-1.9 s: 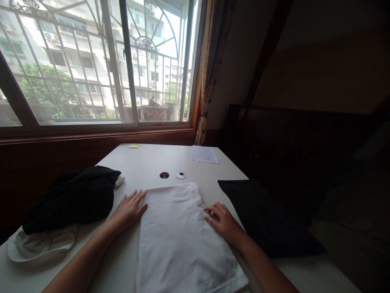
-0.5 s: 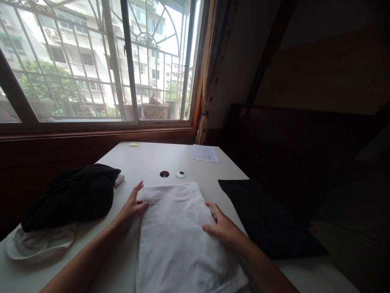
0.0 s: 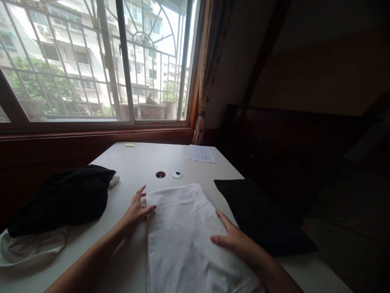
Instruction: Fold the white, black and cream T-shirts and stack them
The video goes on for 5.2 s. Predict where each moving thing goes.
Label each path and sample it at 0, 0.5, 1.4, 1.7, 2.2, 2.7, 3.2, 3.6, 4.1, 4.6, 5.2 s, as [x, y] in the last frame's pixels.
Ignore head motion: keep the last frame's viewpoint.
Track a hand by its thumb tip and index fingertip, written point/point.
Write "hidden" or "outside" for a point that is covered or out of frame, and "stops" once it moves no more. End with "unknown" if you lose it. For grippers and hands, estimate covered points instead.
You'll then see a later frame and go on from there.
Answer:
folded white T-shirt: [188, 238] [211, 238] [282, 208] [273, 214] [271, 214] [271, 216] [272, 218] [282, 214] [277, 211] stops
left hand: [157, 203]/[145, 186] [169, 206]/[159, 189] [227, 172]/[216, 156] [227, 179]/[214, 166] [237, 204]/[243, 200] [236, 208]/[241, 208] [236, 212]/[240, 211] [229, 207]/[236, 205] [217, 200]/[219, 190] [210, 195]/[209, 187] [212, 197]/[209, 187]
right hand: [215, 236]/[215, 209] [237, 238]/[228, 210] unknown

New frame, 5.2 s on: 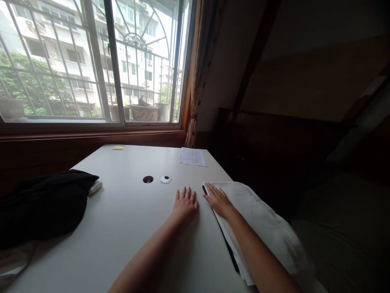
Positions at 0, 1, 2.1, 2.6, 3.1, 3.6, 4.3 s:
black T-shirt with pink print: [46, 205] [46, 205] [49, 207] [71, 215] [96, 224] [122, 233] [123, 231]
left hand: [199, 202]/[196, 192] [69, 190]/[48, 178] [39, 194]/[32, 194] unknown

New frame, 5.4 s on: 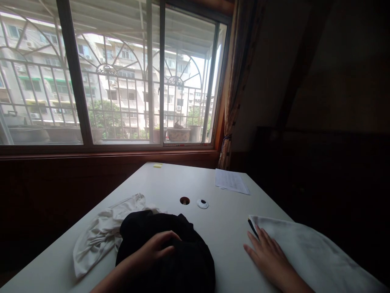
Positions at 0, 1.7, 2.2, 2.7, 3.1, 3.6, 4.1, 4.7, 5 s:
black T-shirt with pink print: [169, 254] hidden hidden hidden [210, 245] [214, 244] [208, 246] [202, 248] [215, 244]
cream T-shirt: [104, 233] [111, 231] [105, 230] [94, 232] [92, 235] stops
left hand: [177, 248]/[181, 244] [138, 213]/[140, 205] [130, 218]/[130, 208] [124, 212]/[122, 201] [166, 236]/[169, 220] [142, 210]/[146, 206] [141, 210]/[142, 201] [162, 246]/[169, 224] [160, 239]/[171, 220]

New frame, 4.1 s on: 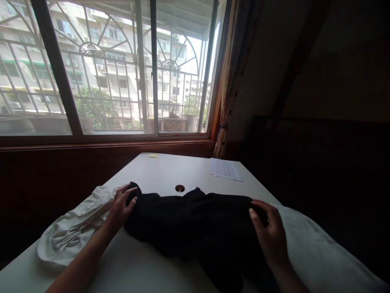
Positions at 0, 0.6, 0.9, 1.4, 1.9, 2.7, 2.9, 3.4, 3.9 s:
black T-shirt with pink print: [201, 228] [196, 230] [208, 225] [200, 219] [191, 213] [193, 216] [193, 216] [190, 215] [189, 214]
left hand: [136, 197]/[137, 189] [157, 229]/[164, 210] [156, 223]/[166, 206] [146, 206]/[151, 202] [125, 193]/[128, 187] [128, 194]/[126, 188] [129, 197]/[133, 188] [170, 232]/[184, 229] [168, 230]/[179, 217]
right hand: [251, 211]/[252, 203] [221, 235]/[220, 231] [258, 207]/[255, 204] [223, 238]/[218, 231] [228, 240]/[217, 235] [250, 211]/[249, 208] [244, 213]/[242, 210] [231, 220]/[222, 207] [241, 225]/[231, 204]

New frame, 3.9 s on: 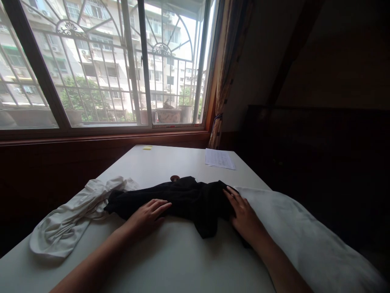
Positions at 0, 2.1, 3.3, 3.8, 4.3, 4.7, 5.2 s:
black T-shirt with pink print: [183, 202] [176, 202] [189, 229] [186, 229] [184, 229] stops
cream T-shirt: [74, 215] [74, 215] [74, 215] [83, 208] [90, 203] [94, 202] [94, 202]
left hand: [162, 217]/[173, 205] [116, 163]/[118, 161] [173, 255]/[179, 240] unknown
right hand: [233, 209]/[223, 190] [227, 217]/[225, 218] [259, 196]/[254, 196] unknown

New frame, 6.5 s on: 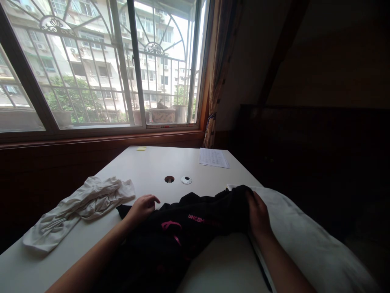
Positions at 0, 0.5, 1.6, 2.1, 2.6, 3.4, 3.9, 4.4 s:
black T-shirt with pink print: [175, 232] [177, 233] [180, 235] [163, 238] [167, 237] [159, 227] [155, 222] [152, 221]
left hand: [154, 205]/[160, 205] [164, 209]/[171, 207] [148, 204]/[149, 200] [131, 198]/[130, 192] unknown
right hand: [246, 191]/[242, 191] [246, 191]/[242, 190] [250, 190]/[247, 190] [224, 211]/[223, 207] [255, 178]/[251, 175] [209, 276]/[203, 254] [177, 270]/[171, 232] [206, 224]/[210, 228]

